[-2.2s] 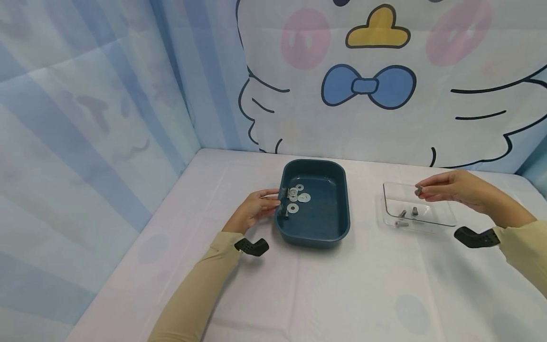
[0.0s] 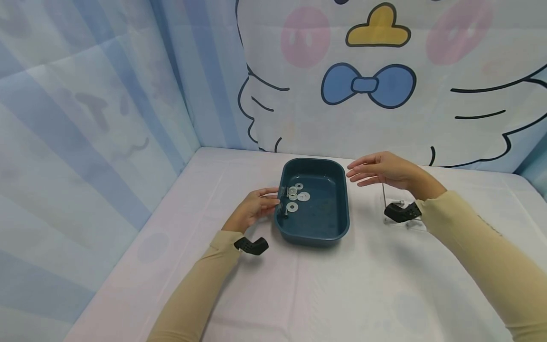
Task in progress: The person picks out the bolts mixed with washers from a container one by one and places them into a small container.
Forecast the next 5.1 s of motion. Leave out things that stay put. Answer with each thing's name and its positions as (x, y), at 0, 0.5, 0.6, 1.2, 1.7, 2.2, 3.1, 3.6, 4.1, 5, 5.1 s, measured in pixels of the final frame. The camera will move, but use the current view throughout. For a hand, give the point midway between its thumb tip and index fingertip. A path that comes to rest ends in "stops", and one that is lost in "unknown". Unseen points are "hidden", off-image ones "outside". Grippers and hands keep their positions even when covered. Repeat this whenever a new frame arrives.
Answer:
silver hex bolt: (285, 211) (285, 211) (285, 211) (285, 211) (285, 211) (285, 211) (285, 211) (283, 210) (284, 209) (290, 202) (291, 200)
right hand: (351, 169) (322, 178) (318, 180) (297, 189) (290, 197) (290, 205) (286, 210) (284, 209) (285, 206) (291, 196) (291, 195)

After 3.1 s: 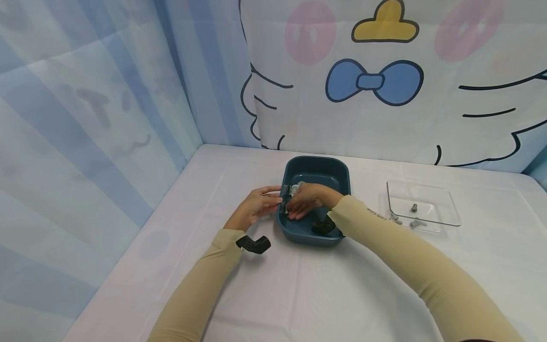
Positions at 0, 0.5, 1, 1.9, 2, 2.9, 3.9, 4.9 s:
silver hex bolt: (287, 210) (286, 209) (287, 208) (292, 200) (293, 199) (312, 188) (364, 182) (416, 180)
right hand: (288, 209) (287, 208) (288, 205) (293, 195) (294, 194) (313, 186) (362, 182) (412, 179)

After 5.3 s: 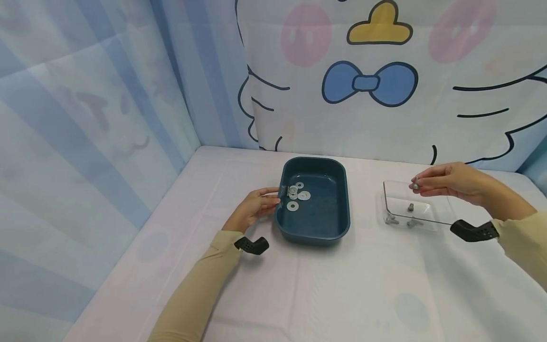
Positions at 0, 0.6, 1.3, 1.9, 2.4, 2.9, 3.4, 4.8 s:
silver hex bolt: (414, 185) (423, 195) (411, 208) stops
right hand: (415, 183) (423, 192) (432, 198) (427, 190) (408, 183) (366, 173) (321, 175) (291, 185)

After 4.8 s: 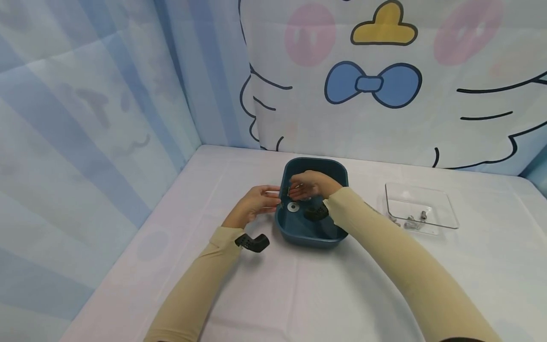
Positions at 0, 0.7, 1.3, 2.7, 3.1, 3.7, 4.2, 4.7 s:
silver hex bolt: hidden hidden (290, 194) (289, 189) (290, 187) (313, 183) (342, 181) (377, 181)
right hand: (292, 185) (291, 186) (290, 187) (289, 183) (292, 183) (314, 179) (342, 177) (376, 177)

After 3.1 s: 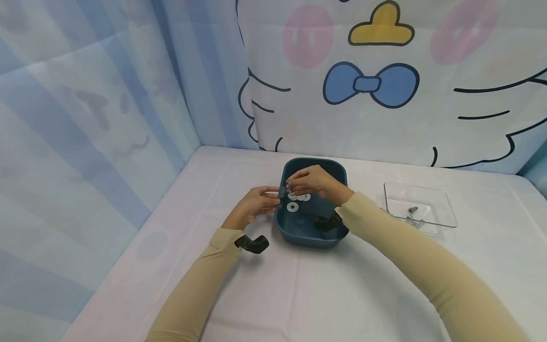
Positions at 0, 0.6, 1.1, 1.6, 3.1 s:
silver hex bolt: (289, 187) (311, 183) (340, 181) (375, 181) (428, 197)
right hand: (291, 183) (313, 179) (341, 177) (374, 176) (427, 192)

